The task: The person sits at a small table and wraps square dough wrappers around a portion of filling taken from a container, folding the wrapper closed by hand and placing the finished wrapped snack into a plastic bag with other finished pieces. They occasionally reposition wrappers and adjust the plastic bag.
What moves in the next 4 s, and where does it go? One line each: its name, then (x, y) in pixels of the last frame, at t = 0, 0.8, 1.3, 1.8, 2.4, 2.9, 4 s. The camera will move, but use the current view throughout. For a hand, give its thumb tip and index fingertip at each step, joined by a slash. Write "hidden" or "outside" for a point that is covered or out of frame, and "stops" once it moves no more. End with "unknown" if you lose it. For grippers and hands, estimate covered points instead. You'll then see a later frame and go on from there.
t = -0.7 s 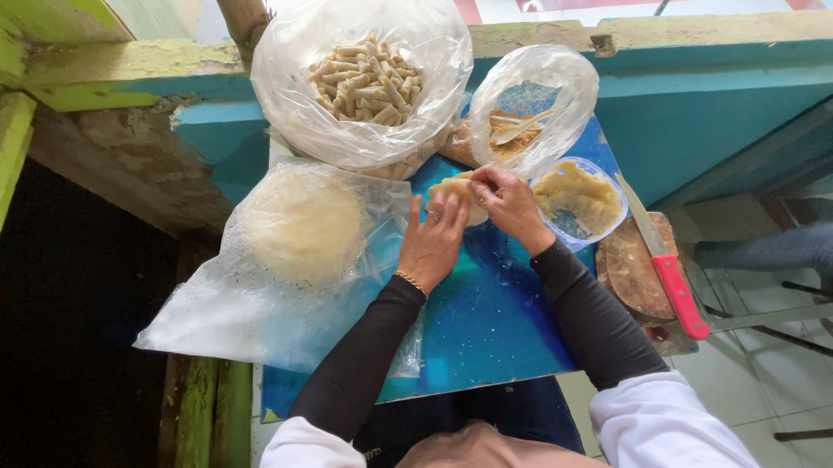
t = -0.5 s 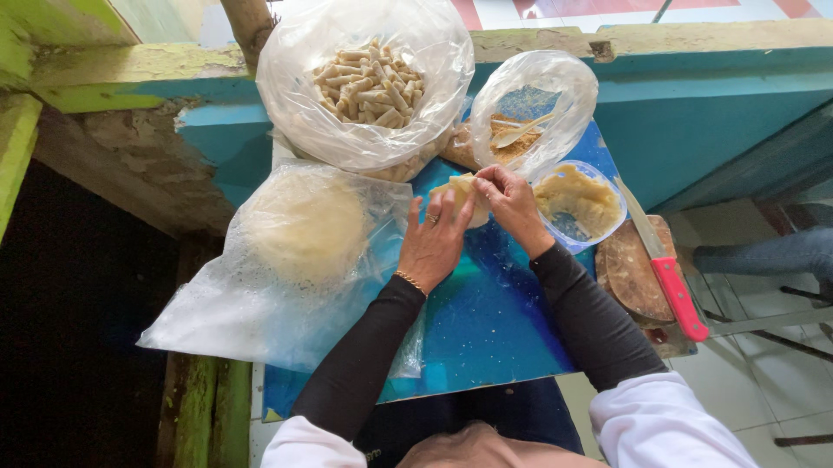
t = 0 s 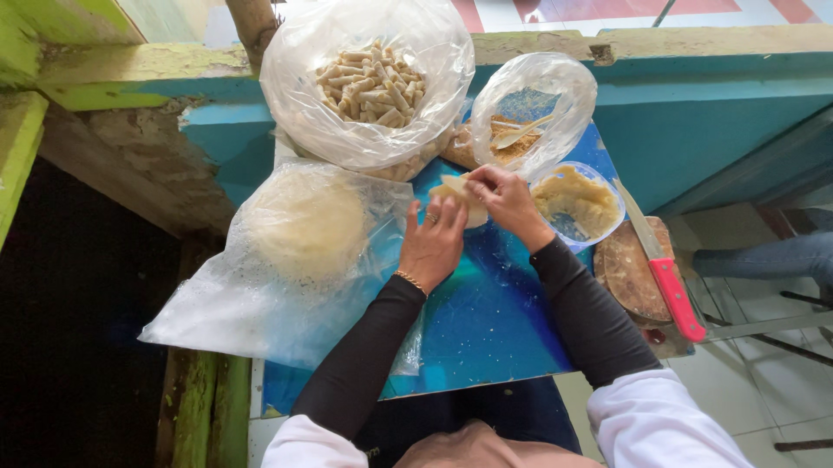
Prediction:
thin pale dough wrapper: (457, 189) (500, 298) (505, 304) (490, 310) stops
left hand: (458, 230)/(462, 203) (486, 301)/(488, 292) (490, 302)/(496, 292) (472, 326)/(458, 323) (466, 320)/(460, 317) (459, 308)/(466, 309) (477, 316)/(472, 314)
right hand: (472, 184)/(469, 180) (510, 336)/(495, 310) (511, 297)/(507, 291) (573, 271)/(588, 223) (556, 263)/(587, 230) (512, 303)/(479, 289) (529, 132)/(533, 130)

